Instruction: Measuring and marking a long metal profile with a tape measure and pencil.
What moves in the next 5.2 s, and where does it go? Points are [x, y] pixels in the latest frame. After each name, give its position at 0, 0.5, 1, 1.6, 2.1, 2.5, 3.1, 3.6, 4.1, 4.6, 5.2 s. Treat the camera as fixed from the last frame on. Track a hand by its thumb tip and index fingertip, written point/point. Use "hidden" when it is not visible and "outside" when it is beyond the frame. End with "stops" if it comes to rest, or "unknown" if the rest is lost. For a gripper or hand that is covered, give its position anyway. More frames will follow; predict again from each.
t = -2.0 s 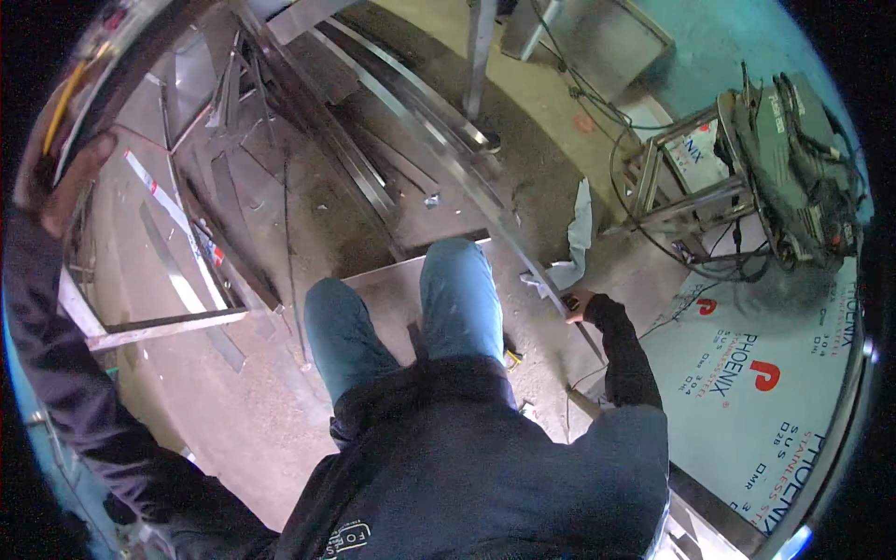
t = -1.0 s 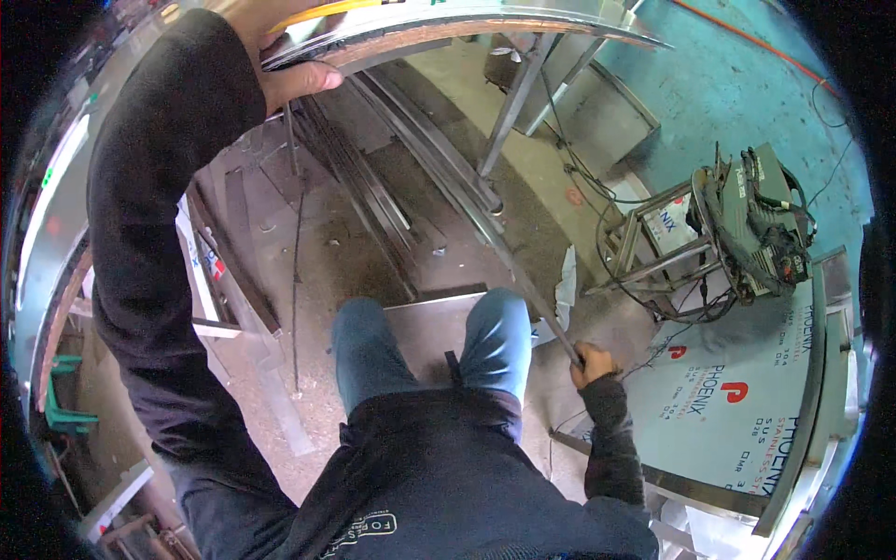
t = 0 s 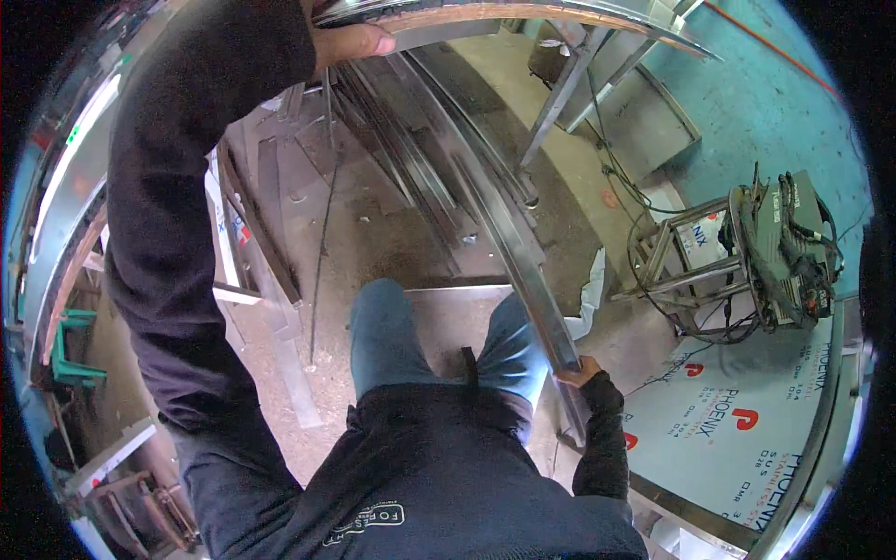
left hand: [429, 50]/outside [401, 36]/outside [400, 35]/outside [409, 38]/outside [409, 39]/outside [416, 38]/outside [412, 39]/outside [422, 40]/outside [425, 42]/outside [421, 44]/outside [412, 37]/outside
right hand: [558, 376]/[564, 369] [551, 375]/[574, 335] [580, 370]/[579, 349] [555, 376]/[564, 352] [555, 369]/[571, 339] [543, 381]/[551, 354] [544, 380]/[542, 354] [551, 381]/[542, 357] [554, 376]/[545, 361] [553, 375]/[543, 358] [559, 364]/[560, 357]

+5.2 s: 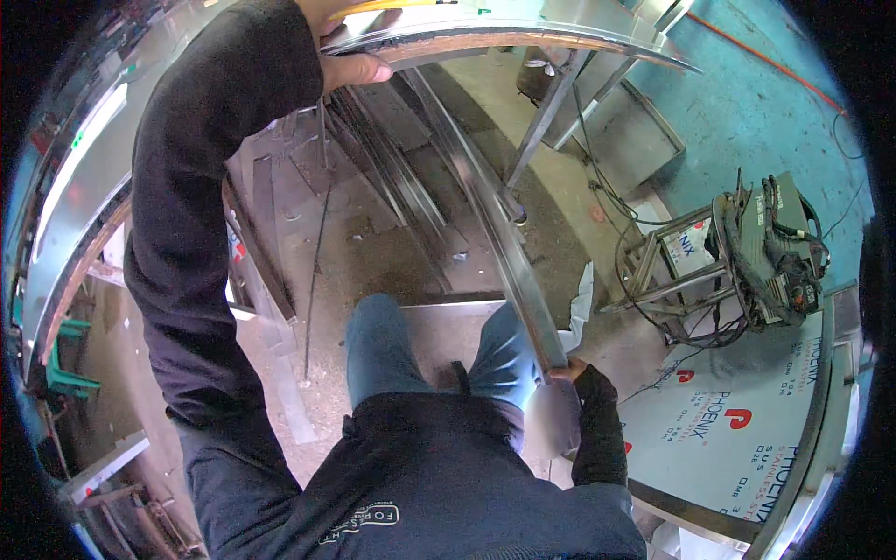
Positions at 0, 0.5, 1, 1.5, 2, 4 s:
long steel profile: [510, 255] [566, 253] [490, 295] [494, 312] [506, 307] [532, 369]
yellow pencil: [389, 4] [383, 4] [368, 5] [360, 8] [357, 0] outside
left hand: [408, 67]/outside [411, 73]/[392, 1] [358, 66]/outside [353, 65]/outside [349, 66]/outside [368, 47]/outside
right hand: [550, 375]/[551, 368] [619, 382]/[627, 365] [522, 428]/[547, 401] [542, 506]/[550, 487] [516, 314]/[542, 289] [556, 447]/[566, 427]

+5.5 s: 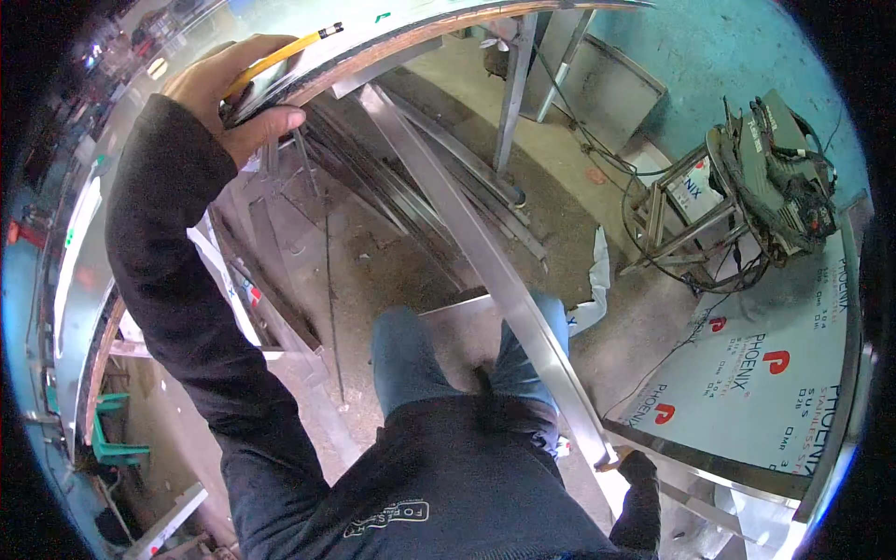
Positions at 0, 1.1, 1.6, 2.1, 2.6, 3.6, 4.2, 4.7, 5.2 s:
long steel profile: [521, 311] [530, 299] [522, 345] [523, 348] [511, 334] [534, 331] [528, 329] [487, 347] [502, 355]
yellow pencil: [280, 55] [275, 49] [274, 47] [270, 52] [277, 50] [252, 66] [240, 77] [250, 68] [249, 69]
left hand: [287, 116]/[287, 41] [289, 113]/[283, 42] [293, 111]/[293, 37] [297, 111]/[286, 36] stops
right hand: [602, 473]/[612, 454] [523, 275]/[538, 257] [530, 376]/[535, 356] [528, 373]/[534, 354] [504, 357]/[534, 307] [539, 321]/[527, 314] [535, 348]/[530, 340] [498, 382]/[517, 347] [506, 378]/[518, 349]

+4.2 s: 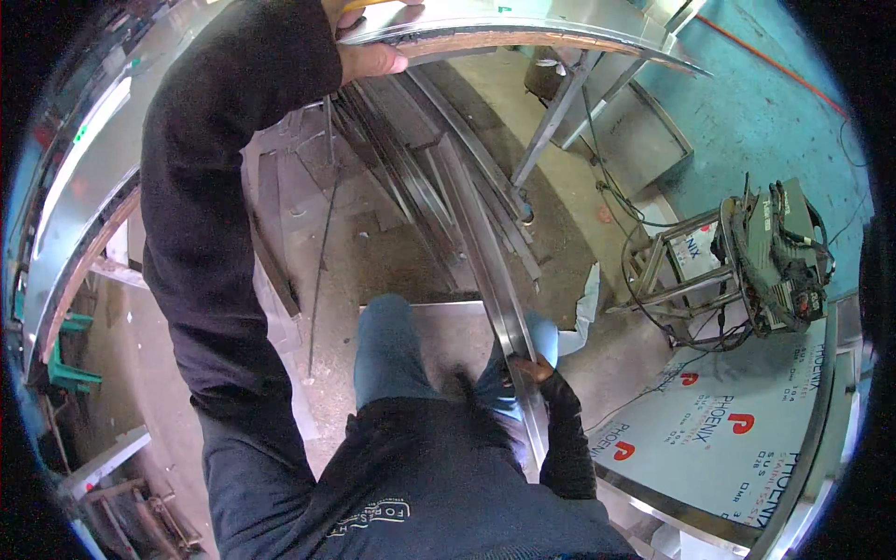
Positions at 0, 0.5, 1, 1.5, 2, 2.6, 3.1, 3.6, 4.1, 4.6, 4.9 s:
long steel profile: [514, 343] [473, 351] [485, 362] [516, 351] stops
yellow pencil: [367, 3] [374, 1] [375, 1] outside [377, 1] [371, 1] outside outside hidden hidden hidden
left hand: [424, 63]/outside [411, 61]/outside [417, 60]/outside [449, 58]/outside [430, 56]/outside [440, 63]/outside [425, 69]/outside [433, 67]/outside [418, 56]/outside [419, 56]/outside [406, 51]/outside
right hand: [518, 362]/[513, 354] [476, 387]/[502, 357] [485, 385]/[500, 360] [508, 374]/[530, 355] [508, 375]/[539, 356] stops

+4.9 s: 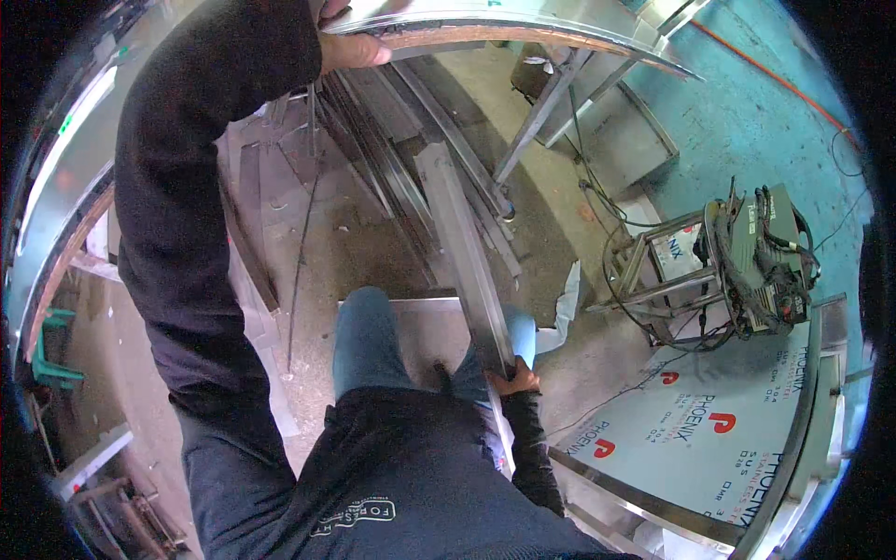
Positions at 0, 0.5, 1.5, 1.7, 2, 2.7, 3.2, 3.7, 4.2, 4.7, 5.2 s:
long steel profile: [493, 346] [493, 345] [494, 346] [494, 345] [494, 344] [493, 345] [493, 342] [497, 335] [523, 337] [524, 343] [528, 362]
right hand: [487, 375]/[517, 358] [488, 374]/[516, 357] [487, 375]/[518, 356] [486, 374]/[515, 357] [487, 372]/[517, 358] [483, 371]/[512, 356] [485, 365]/[513, 352] [493, 366]/[507, 335] [529, 352]/[534, 340] stops

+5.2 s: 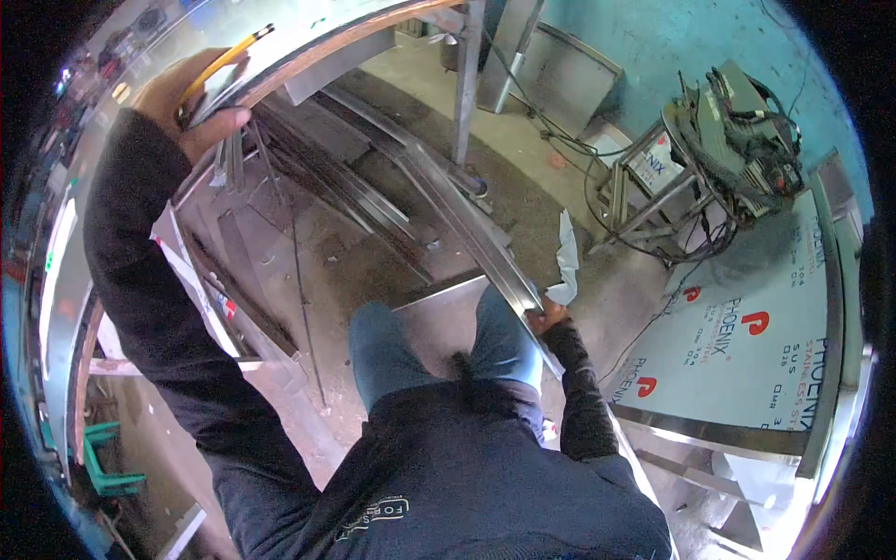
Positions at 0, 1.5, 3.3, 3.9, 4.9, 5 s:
long steel profile: [539, 325] [563, 358] [585, 410] [572, 398] [583, 402] [583, 402]
yellow pencil: [221, 63] [204, 67] hidden hidden hidden hidden
left hand: [235, 115]/[230, 49] [205, 115]/[211, 61] unknown
right hand: [531, 313]/[539, 298] [534, 315]/[544, 297] [510, 307]/[514, 304] [497, 281]/[502, 280] [514, 291]/[517, 288] [515, 292]/[517, 289]

